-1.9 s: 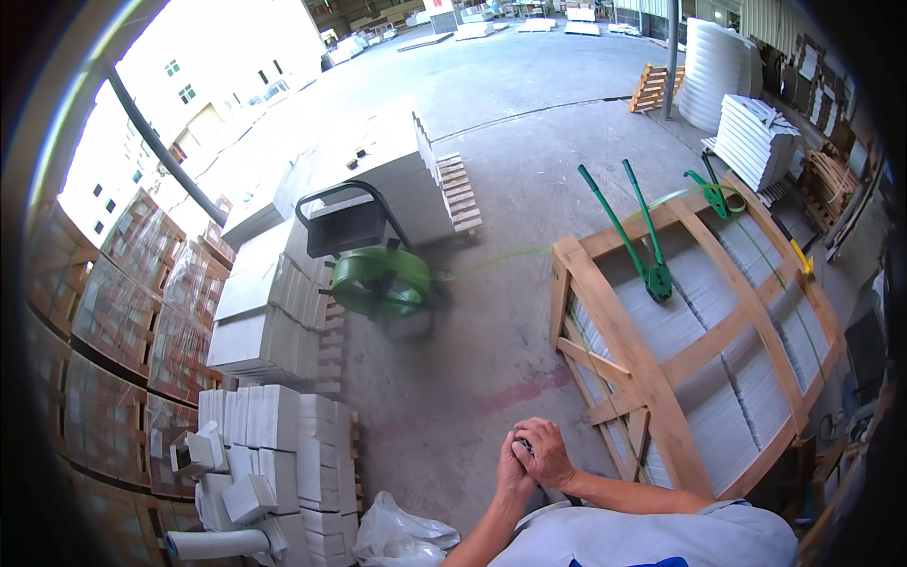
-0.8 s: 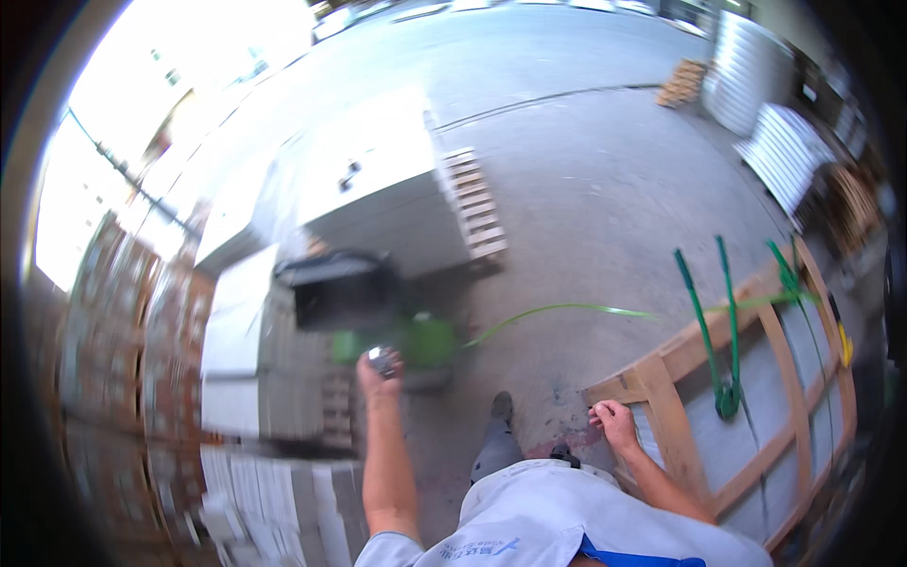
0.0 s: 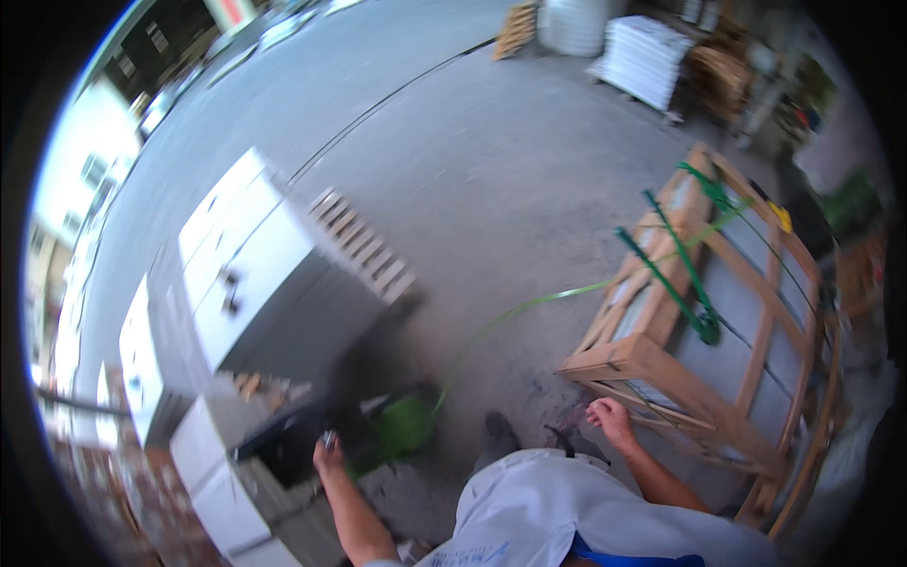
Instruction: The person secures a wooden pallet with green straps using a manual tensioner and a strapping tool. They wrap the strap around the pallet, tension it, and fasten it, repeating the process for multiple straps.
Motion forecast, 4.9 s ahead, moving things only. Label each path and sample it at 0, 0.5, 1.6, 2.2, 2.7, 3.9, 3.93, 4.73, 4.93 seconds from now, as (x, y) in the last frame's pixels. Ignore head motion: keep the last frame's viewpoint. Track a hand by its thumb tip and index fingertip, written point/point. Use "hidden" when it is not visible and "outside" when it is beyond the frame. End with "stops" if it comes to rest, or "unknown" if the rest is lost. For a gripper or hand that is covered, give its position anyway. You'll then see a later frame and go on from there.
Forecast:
bunch of small metal strap seals: (329, 441) (329, 434) (493, 417) (529, 331) (549, 286) (486, 172) (485, 170) (534, 159) (574, 161)
left hand: (316, 435)/(321, 431) (320, 434)/(323, 425) (490, 398)/(497, 407) (525, 319)/(527, 329) (544, 272)/(546, 285) (490, 180)/(492, 189) (490, 179)/(493, 187) (536, 169)/(535, 178) (572, 168)/(569, 178)
right hand: (596, 405)/(591, 408) (593, 392)/(588, 395) (523, 417)/(525, 408) (531, 329)/(531, 330) (551, 283)/(549, 287) (496, 177)/(497, 183) (497, 175)/(498, 181) (539, 161)/(539, 166) (574, 167)/(577, 169)

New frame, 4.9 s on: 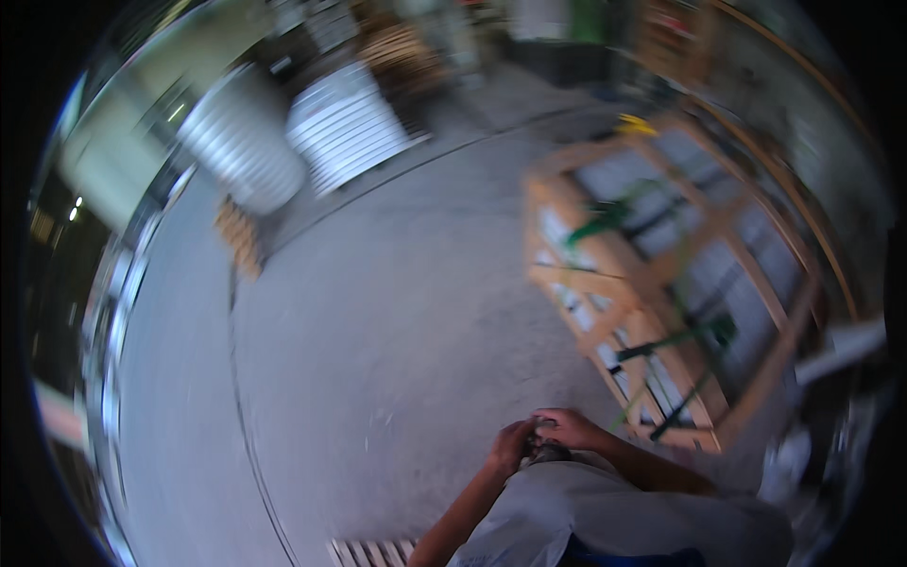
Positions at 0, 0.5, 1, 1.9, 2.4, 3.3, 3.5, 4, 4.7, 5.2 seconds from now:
bunch of small metal strap seals: (537, 430) (610, 352) (653, 309) (740, 329) stops
left hand: (537, 427)/(542, 432) (612, 355)/(605, 365) (664, 310)/(654, 320) (734, 327)/(738, 324) (717, 327)/(710, 338) (614, 260)/(600, 265) (615, 237)/(608, 243) (605, 210)/(603, 216) (617, 223)/(617, 234) (618, 221)/(616, 234)
right hand: (539, 428)/(534, 415) (609, 357)/(611, 346) (676, 332)/(672, 337) (717, 370)/(720, 369) (718, 343)/(721, 344) (611, 272)/(616, 269) (628, 251)/(628, 254) (635, 223)/(633, 229) (631, 216)/(630, 226) (628, 212)/(627, 221)

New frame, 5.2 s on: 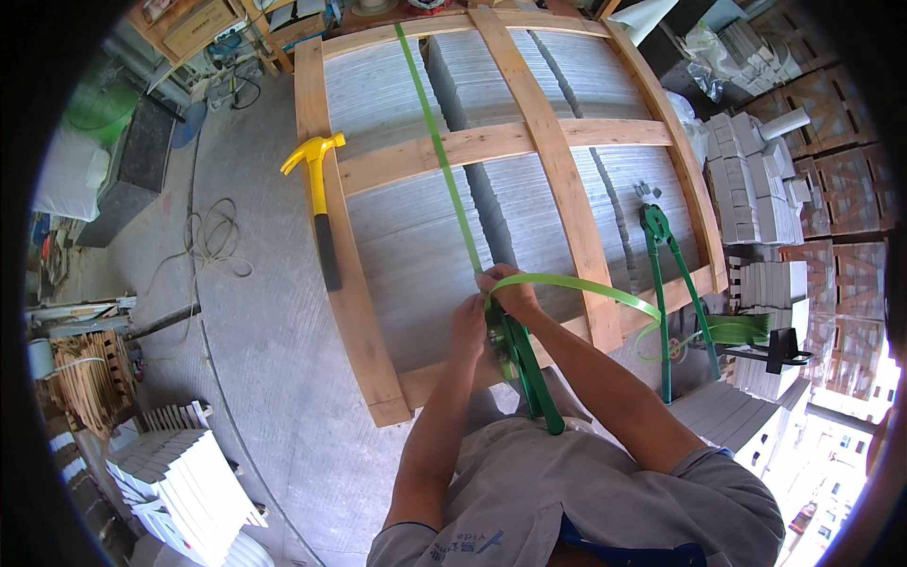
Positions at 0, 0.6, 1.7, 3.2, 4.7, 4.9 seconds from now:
green long-handled strap crimper: (666, 258) (666, 258) (667, 256) (572, 231) (478, 274) (473, 271)
left hand: (479, 295)/(489, 300) (470, 294)/(477, 298) (644, 327)/(651, 301) (242, 250)/(285, 294) (243, 310)/(264, 335) (242, 299)/(261, 322)
right hand: (480, 281)/(485, 281) (514, 327)/(510, 322) (686, 309)/(688, 322) (702, 165)/(695, 192) (595, 209)/(592, 227) (592, 206)/(592, 224)

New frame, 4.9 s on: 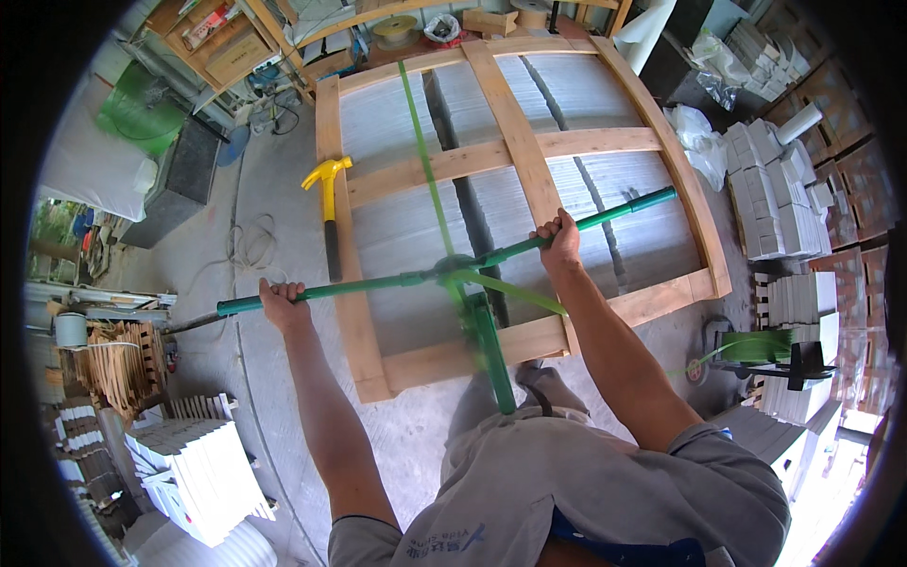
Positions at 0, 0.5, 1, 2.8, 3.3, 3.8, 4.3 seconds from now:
green long-handled strap crimper: (453, 271) (454, 271) (455, 269) (462, 273) (473, 276) (461, 271) (460, 272)
left hand: (261, 280)/(274, 299) (261, 271)/(272, 295) (260, 263)/(272, 286) (260, 258)/(268, 271) (253, 276)/(265, 304) (256, 265)/(268, 291) (254, 266)/(268, 292)
right hand: (562, 209)/(561, 225) (565, 213)/(567, 233) (567, 219)/(568, 235) (597, 209)/(590, 223) (611, 182)/(615, 209) (612, 177)/(615, 204) (607, 174)/(611, 193)

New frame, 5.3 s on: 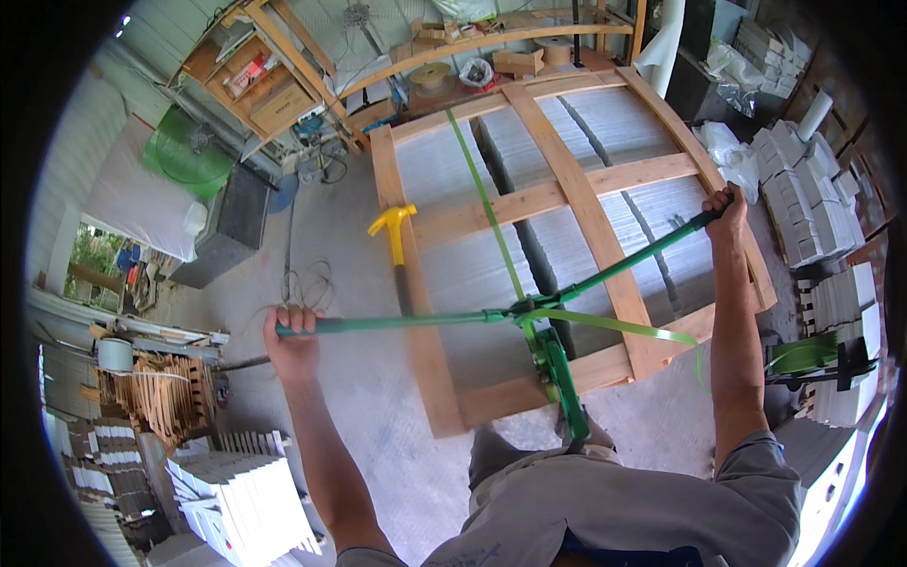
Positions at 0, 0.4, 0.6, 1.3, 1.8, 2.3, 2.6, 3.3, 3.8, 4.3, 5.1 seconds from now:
green long-handled strap crimper: (530, 309) (510, 315) (490, 312) (552, 297) (505, 307) (529, 312) (514, 318) (498, 319) (468, 250) (479, 271) (471, 271)
left hand: (269, 313)/(284, 329) (292, 358)/(296, 378) (305, 386)/(299, 394) (369, 329)/(400, 347) (330, 293)/(324, 316) (361, 387)/(357, 387) (378, 414)/(372, 408) (384, 412)/(378, 408) (421, 366)/(417, 376) (451, 394)/(453, 387) (485, 401)/(480, 395)
right hand: (729, 181)/(729, 194) (755, 186)/(748, 200) (746, 158)/(744, 174) (612, 213)/(598, 220) (418, 244)/(441, 245) (647, 191)/(645, 196) (638, 184)/(631, 207) (574, 167)/(568, 185) (361, 311)/(362, 310) (403, 356)/(403, 349) (556, 413)/(570, 417)

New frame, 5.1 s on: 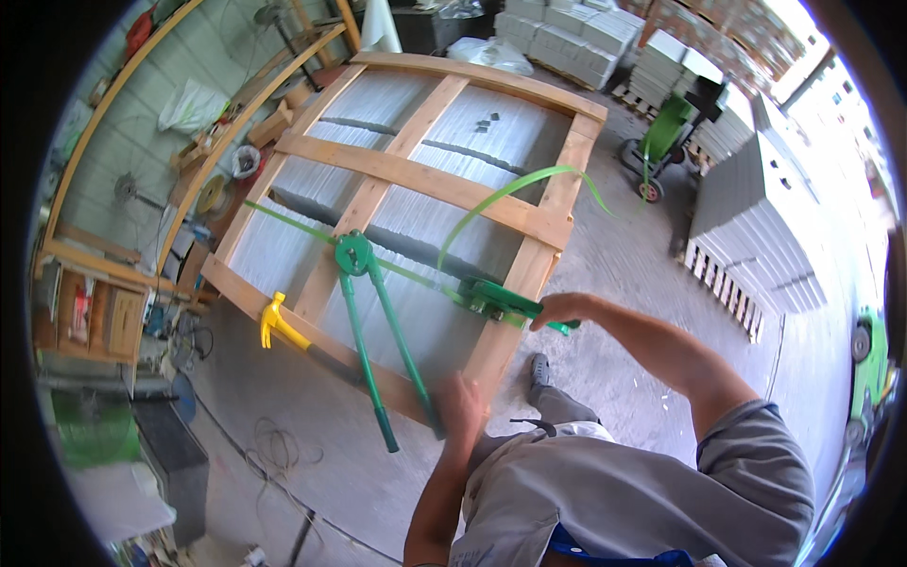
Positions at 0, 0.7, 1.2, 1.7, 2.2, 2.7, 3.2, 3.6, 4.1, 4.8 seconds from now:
green strap tensioner: (503, 303) (497, 306) (498, 304) (496, 256) (523, 246) (564, 215) (555, 231) (560, 251) (560, 247) (514, 229)
green plastic strap length: (517, 184) (517, 184) (517, 184) (529, 227) (542, 106) (625, 97) (629, 119) (594, 106) (579, 110) (655, 130)
left hand: (476, 380)/(467, 380) (471, 383)/(459, 385) (475, 383)/(466, 385) (472, 384)/(465, 385) (525, 298)/(536, 294) (583, 263)/(574, 271) (563, 276)/(544, 279) (559, 297)/(546, 296) (563, 297)/(548, 299) (541, 262)/(545, 280)
right hand: (535, 332)/(547, 326) (533, 334)/(540, 324) (540, 332)/(546, 329) (554, 265)/(554, 254) (565, 298)/(554, 300) (616, 262)/(605, 268) (621, 250)/(616, 254) (602, 176)/(601, 171) (574, 243)/(579, 266) (718, 163)/(708, 162)

